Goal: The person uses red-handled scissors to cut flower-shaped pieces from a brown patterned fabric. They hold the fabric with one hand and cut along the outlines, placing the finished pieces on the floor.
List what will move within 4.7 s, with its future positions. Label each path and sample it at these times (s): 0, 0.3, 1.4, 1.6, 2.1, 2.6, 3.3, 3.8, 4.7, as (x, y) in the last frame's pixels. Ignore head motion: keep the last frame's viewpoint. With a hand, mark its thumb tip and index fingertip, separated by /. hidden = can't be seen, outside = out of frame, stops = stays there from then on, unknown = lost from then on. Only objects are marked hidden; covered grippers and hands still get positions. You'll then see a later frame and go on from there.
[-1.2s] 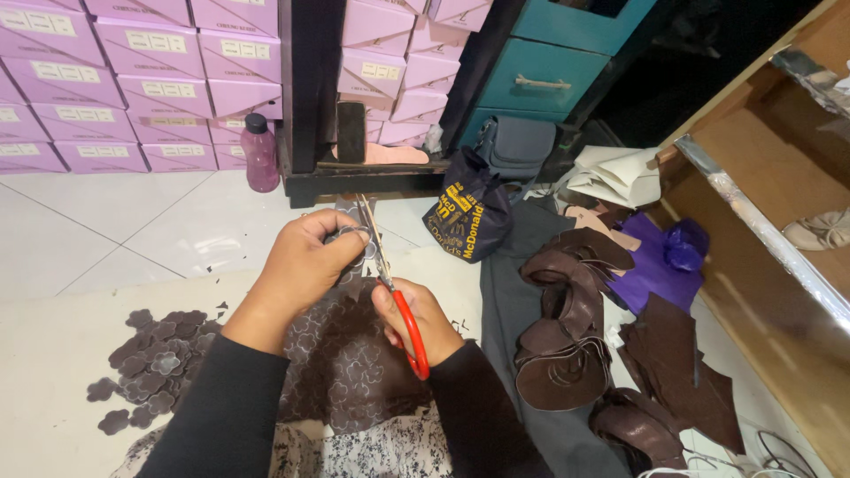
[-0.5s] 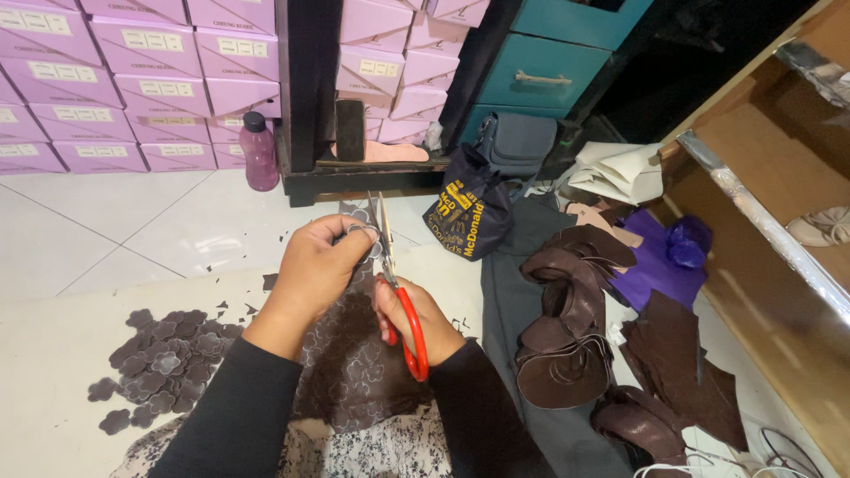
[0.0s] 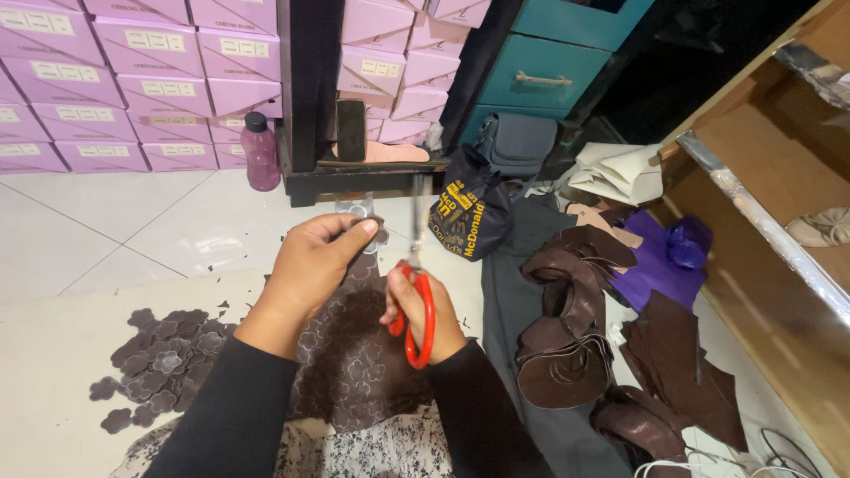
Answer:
red-handled scissors: (414, 270) (425, 257) (435, 251) (425, 254) (438, 256) (392, 270) (395, 273) (392, 273) (386, 277)
brown fabric strip with flower outlines: (361, 234) (377, 247) (394, 245) (381, 246) (379, 242) (340, 210) (297, 204) (344, 220) (340, 227)
brown flower-shaped cutout: (376, 223) (393, 252) hidden hidden hidden hidden hidden hidden hidden
left hand: (372, 227)/(377, 230) (387, 253)/(388, 265) (179, 296)/(173, 299) (267, 218)/(277, 238) (377, 248)/(375, 261) (346, 222)/(350, 223) (323, 209)/(326, 210) (370, 223)/(367, 225) (363, 231)/(366, 237)
right hand: (398, 270)/(392, 294) (396, 269)/(398, 273) (400, 271)/(404, 264) (391, 273)/(396, 265) (399, 270)/(404, 260) (374, 276)/(381, 296) (370, 283)/(375, 288) (380, 276)/(372, 295) (372, 276)/(357, 289)

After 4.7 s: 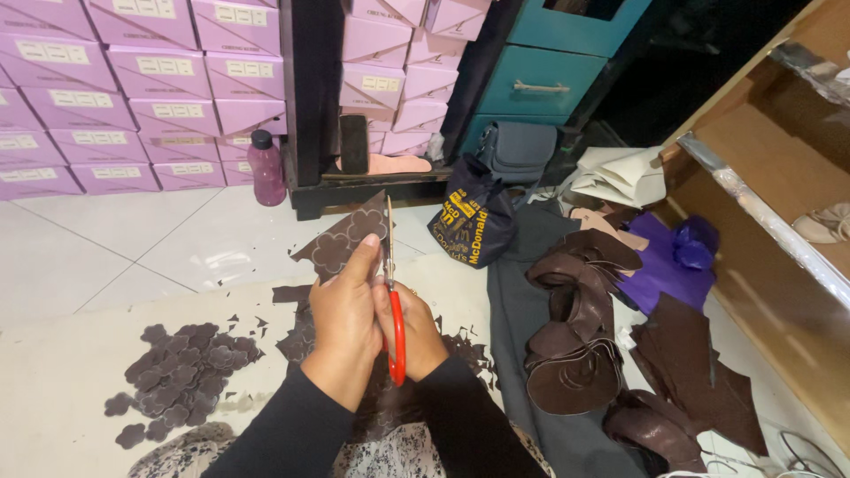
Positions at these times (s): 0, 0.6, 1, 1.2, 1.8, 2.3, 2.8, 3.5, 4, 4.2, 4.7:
brown fabric strip with flower outlines: (345, 239) (348, 240) (343, 238) (337, 236) (328, 230) (328, 228) (324, 226) (350, 239) (362, 249) (361, 249) (329, 242)
left hand: (368, 242)/(371, 248) (370, 245)/(367, 241) (364, 241)/(363, 243) (359, 237)/(351, 235) (359, 233)/(355, 226) (358, 234)/(354, 227) (353, 233)/(351, 234) (378, 240)/(377, 238) (379, 243)/(382, 255) (379, 242)/(384, 257) (359, 238)/(359, 239)
right hand: (378, 286)/(364, 299) (380, 283)/(359, 299) (381, 283)/(369, 312) (379, 287)/(361, 303) (382, 292)/(383, 314) (382, 296)/(388, 318) (380, 299)/(397, 323) (395, 286)/(387, 308) (381, 282)/(367, 300) (380, 283)/(365, 301) (383, 286)/(383, 317)

